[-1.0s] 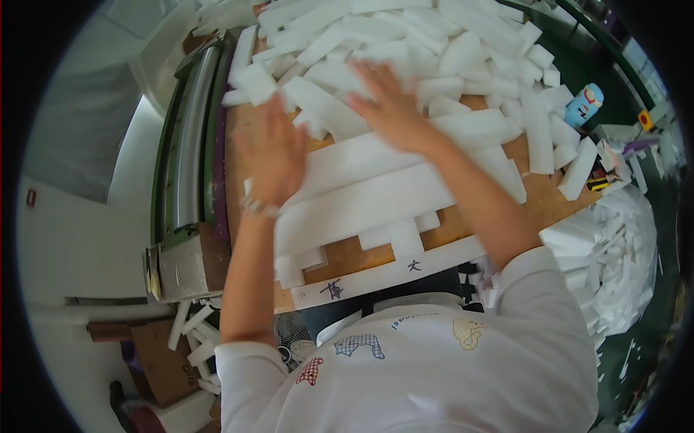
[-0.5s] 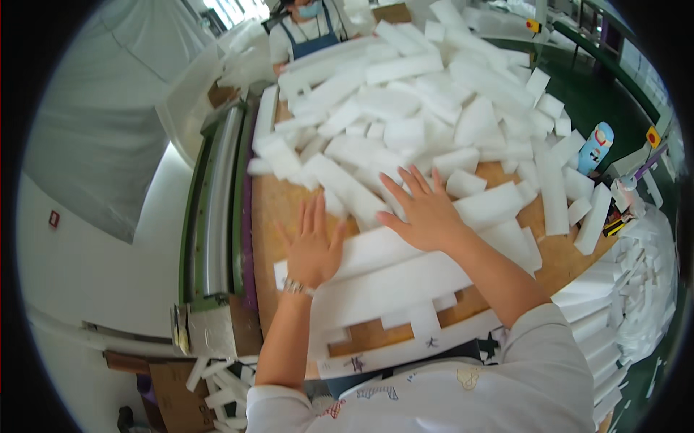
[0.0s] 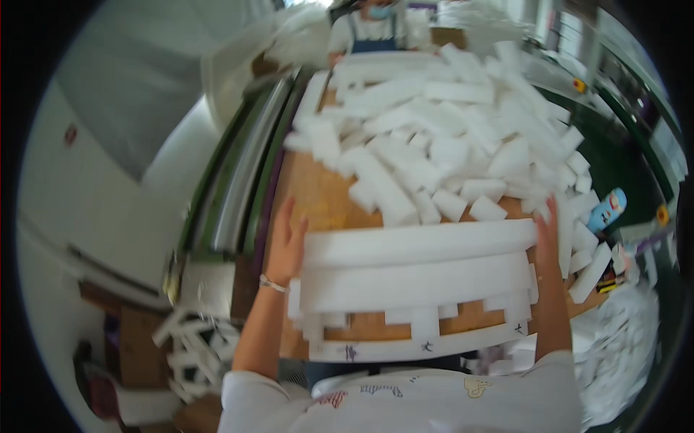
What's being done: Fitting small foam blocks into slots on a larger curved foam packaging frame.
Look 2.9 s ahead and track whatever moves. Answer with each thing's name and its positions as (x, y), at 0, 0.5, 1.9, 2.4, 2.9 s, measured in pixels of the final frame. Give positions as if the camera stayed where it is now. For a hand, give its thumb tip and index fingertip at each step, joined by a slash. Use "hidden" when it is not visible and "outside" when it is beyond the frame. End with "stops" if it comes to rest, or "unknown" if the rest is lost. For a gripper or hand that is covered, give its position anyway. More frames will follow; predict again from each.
long white foam strip: (418, 285) (382, 291) (191, 216) (244, 198) (295, 145)
left hand: (304, 223)/(293, 202) (306, 314)/(271, 290) (129, 245)/(125, 237) (172, 228)/(172, 212) (198, 201)/(200, 185)
right hand: (526, 224)/(534, 202) (545, 270)/(552, 250) (222, 213)/(230, 200) (339, 192)/(342, 173) unknown

